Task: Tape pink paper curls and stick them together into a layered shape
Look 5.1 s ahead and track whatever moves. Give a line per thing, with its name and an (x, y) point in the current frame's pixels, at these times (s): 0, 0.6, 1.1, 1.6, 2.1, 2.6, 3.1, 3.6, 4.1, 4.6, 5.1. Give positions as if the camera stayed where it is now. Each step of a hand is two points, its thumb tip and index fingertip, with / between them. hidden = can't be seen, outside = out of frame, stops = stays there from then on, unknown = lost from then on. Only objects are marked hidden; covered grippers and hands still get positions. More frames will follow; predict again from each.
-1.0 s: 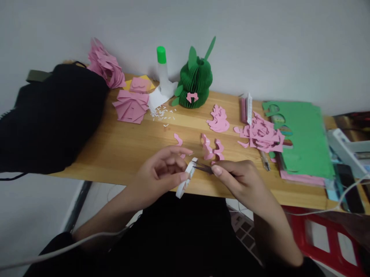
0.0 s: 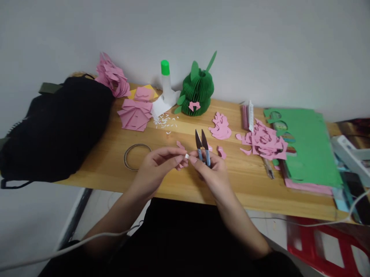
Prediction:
blue-handled thread snips: (203, 148) (203, 156) (205, 157) (201, 165) (201, 164) (201, 164) (206, 175) (208, 182) (211, 183) (202, 168) (204, 163)
small white tape piece: (187, 156) (190, 168) (192, 169) (194, 151) (195, 152) (194, 152) (193, 161) (190, 170) (191, 172) (193, 172) (195, 168)
left hand: (188, 159)/(186, 154) (188, 169)/(187, 175) (191, 171)/(190, 173) (192, 155)/(192, 156) (194, 155)/(192, 156) (193, 156)/(192, 156) (184, 158)/(183, 153) (188, 168)/(194, 167) (190, 170)/(198, 167) (192, 172)/(193, 156) (177, 172)/(184, 165)
right hand: (187, 155)/(188, 158) (192, 167)/(195, 171) (190, 169)/(195, 171) (205, 169)/(198, 180) (206, 167)/(200, 182) (205, 166)/(200, 183) (202, 180)/(200, 187) (202, 186)/(200, 186) (206, 186)/(207, 186) (193, 176)/(194, 175) (196, 168)/(199, 173)

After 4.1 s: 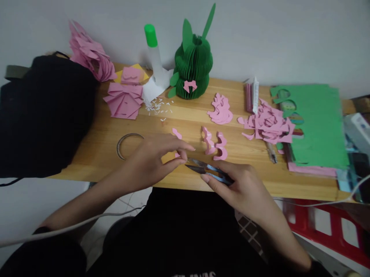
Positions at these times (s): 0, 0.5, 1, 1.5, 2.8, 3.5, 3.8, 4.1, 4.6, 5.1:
blue-handled thread snips: (209, 172) (200, 157) (203, 150) (204, 155) (190, 151) (190, 146) (192, 146) (188, 146) stops
pink scalloped paper curl: (177, 138) (177, 138) (177, 138) (177, 153) (177, 159) (172, 151) stops
small white tape piece: (187, 161) (190, 161) (193, 156) (195, 160) hidden hidden hidden hidden hidden hidden
left hand: (186, 160)/(194, 155) (189, 161)/(189, 143) (174, 161)/(181, 153) (183, 166)/(182, 159) (167, 163)/(177, 156) (170, 165)/(179, 162) (172, 166)/(181, 165) stops
right hand: (204, 175)/(206, 175) (191, 164)/(192, 163) (193, 156)/(197, 162) (195, 160)/(197, 166) (184, 155)/(185, 160) (183, 150)/(184, 155) (183, 149)/(185, 154) (180, 151)/(181, 155) (180, 150)/(181, 156) (180, 148)/(184, 155)

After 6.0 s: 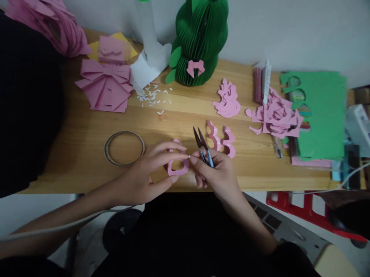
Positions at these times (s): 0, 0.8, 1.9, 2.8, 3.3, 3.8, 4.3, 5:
thin white tape roll: (124, 148) (124, 148) (124, 148) (163, 165) (251, 238) outside outside hidden
blue-handled thread snips: (203, 148) (193, 161) (192, 157) (214, 169) (305, 232) (281, 205) (267, 214) (257, 207)
pink scalloped paper curl: (178, 160) (180, 152) (179, 150) (180, 173) stops
small white tape piece: hidden hidden hidden hidden hidden hidden (265, 238) (257, 233)
left hand: (175, 173)/(187, 163) (182, 183)/(185, 169) (182, 181)/(184, 168) (160, 192)/(160, 190) (235, 261)/(278, 258) outside/(260, 245) outside/(265, 228) outside/(262, 226)
right hand: (188, 157)/(191, 163) (189, 166)/(193, 173) (185, 163)/(195, 170) (208, 180)/(205, 184) (291, 265)/(265, 246) (318, 219)/(255, 202) (293, 232)/(268, 229) (285, 227)/(259, 223)

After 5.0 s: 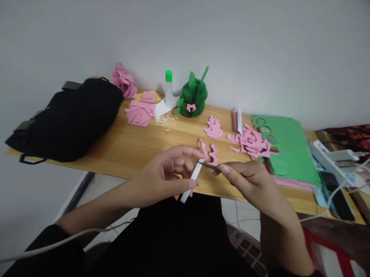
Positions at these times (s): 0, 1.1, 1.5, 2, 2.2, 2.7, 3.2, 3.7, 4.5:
thin white tape roll: (192, 181) (136, 140) stops
blue-handled thread snips: (212, 167) (188, 156) (187, 160) (190, 153) (188, 155) (188, 155) (188, 156) (186, 156) (196, 149)
small white tape piece: (201, 161) (175, 150) (174, 153) (179, 141) (182, 143) (181, 144) (181, 144) (177, 142) (179, 139)
left hand: (200, 185)/(205, 160) (158, 143)/(158, 144) (174, 151)/(171, 154) (179, 143)/(176, 143) (181, 144)/(178, 145) (182, 146)/(178, 146) (181, 147)/(178, 146) (177, 144)/(174, 145) (181, 156)/(177, 143)
right hand: (219, 167)/(218, 185) (187, 157)/(189, 157) (187, 161)/(190, 162) (193, 152)/(191, 168) (190, 154)/(186, 169) (191, 155)/(186, 171) (190, 155)/(187, 173) (191, 157)/(186, 172) (189, 155)/(187, 156)

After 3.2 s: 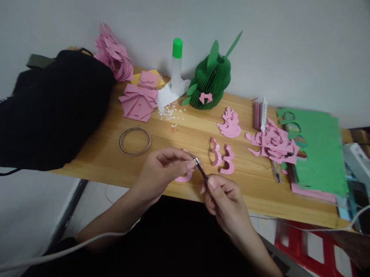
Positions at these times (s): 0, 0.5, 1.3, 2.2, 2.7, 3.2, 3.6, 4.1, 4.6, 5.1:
blue-handled thread snips: (203, 173) (202, 174) (214, 162) (204, 187) (207, 184) (218, 164) (205, 159) (218, 162) (209, 160) (206, 156)
pink scalloped paper curl: (184, 175) (184, 175) (184, 175) (184, 175) (184, 175) (181, 164) (185, 167) (195, 174) (191, 179) (190, 170)
small white tape piece: (197, 161) (192, 159) (191, 148) (199, 163) (197, 165) (174, 147) (180, 152) (188, 158) (182, 157) (182, 163)
left hand: (197, 166)/(192, 164) (193, 163)/(187, 163) (194, 173)/(188, 152) (200, 194)/(208, 173) (190, 191)/(202, 170) (174, 165)/(175, 150) (180, 175)/(180, 154) (188, 181)/(190, 160) (181, 175)/(180, 161) (178, 179)/(181, 164)
right hand: (209, 178)/(202, 194) (211, 182)/(201, 195) (204, 170)/(202, 170) (211, 194)/(203, 204) (207, 192)/(212, 199) (205, 171)/(207, 175) (191, 166)/(191, 172) (205, 162)/(204, 168) (197, 160)/(196, 166) (198, 155)/(198, 160)

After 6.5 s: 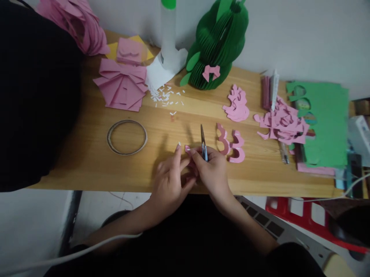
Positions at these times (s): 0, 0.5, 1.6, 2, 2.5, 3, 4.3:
blue-handled thread snips: (204, 145) (201, 145) (202, 145) (205, 143) (243, 156) (257, 188) (247, 176)
pink scalloped paper curl: (188, 158) (186, 156) (190, 170) (191, 164) (199, 177) stops
small white tape piece: (179, 144) (179, 143) (182, 146) (181, 136) (213, 168) (231, 174) (246, 164)
left hand: (194, 173)/(181, 144) (190, 174)/(180, 143) (185, 167)/(186, 145) (186, 168)/(184, 138) (206, 173)/(209, 171) (230, 177)/(223, 176) (247, 168)/(239, 167)
right hand: (189, 147)/(190, 158) (187, 148)/(189, 157) (187, 148)/(190, 153) (194, 147)/(197, 150) (225, 163)/(218, 170) (272, 189)/(237, 198) (262, 189)/(239, 200)

